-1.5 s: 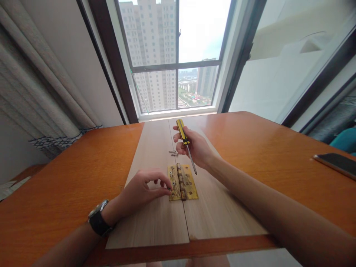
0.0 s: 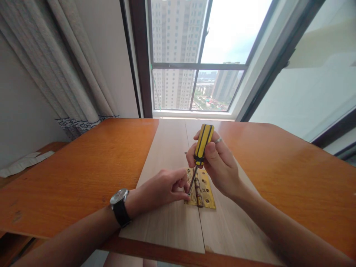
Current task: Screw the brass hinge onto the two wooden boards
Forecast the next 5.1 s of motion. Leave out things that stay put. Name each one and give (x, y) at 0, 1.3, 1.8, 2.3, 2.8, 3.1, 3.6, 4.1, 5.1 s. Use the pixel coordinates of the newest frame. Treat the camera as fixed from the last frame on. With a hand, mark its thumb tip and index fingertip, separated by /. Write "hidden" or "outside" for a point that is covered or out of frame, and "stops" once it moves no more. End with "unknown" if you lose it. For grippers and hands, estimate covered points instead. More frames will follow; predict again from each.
yellow and black screwdriver: (200, 157) (195, 163) (194, 162) (195, 159) (197, 160) (200, 161) (195, 164) (194, 162) (196, 161)
left hand: (187, 200)/(177, 190) (187, 199)/(183, 191) (188, 200)/(183, 192) (180, 171)/(176, 175) (197, 122)/(206, 117) (239, 130)/(247, 137) (221, 132)/(231, 142) (210, 135)/(211, 146) (204, 144)/(206, 147)
right hand: (208, 140)/(195, 143) (200, 153)/(188, 153) (191, 164)/(184, 161) (193, 157)/(190, 127) (200, 151)/(188, 150) (188, 161)/(189, 154) (199, 157)/(192, 160) (196, 159)/(191, 164) (197, 159)/(191, 166)

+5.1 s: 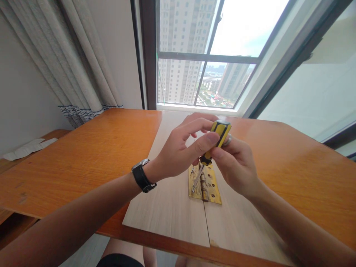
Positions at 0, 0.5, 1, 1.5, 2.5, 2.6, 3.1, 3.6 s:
yellow and black screwdriver: (210, 153) (207, 154) (207, 155) (208, 159) (199, 154) (200, 156) (209, 152) hidden
left hand: (224, 134)/(222, 139) (230, 139)/(220, 132) (192, 177)/(191, 183) (199, 196)/(189, 194) (200, 190)/(192, 197) (200, 191)/(193, 196) (200, 189)/(198, 194) (200, 184)/(196, 194)
right hand: (212, 150)/(203, 159) (212, 149)/(197, 156) (210, 158)/(222, 112) (226, 141)/(213, 130) (212, 145)/(202, 120) (212, 144)/(202, 120) (196, 158)/(216, 156) unknown

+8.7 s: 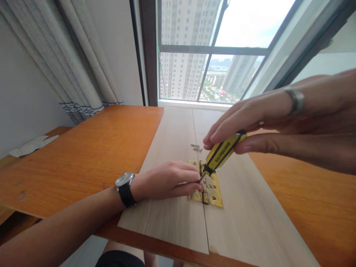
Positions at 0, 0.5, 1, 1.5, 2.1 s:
right hand: (230, 144)/(214, 141) (219, 152)/(191, 131) (204, 158)/(207, 138) (218, 167)/(214, 153) (220, 162)/(212, 153)

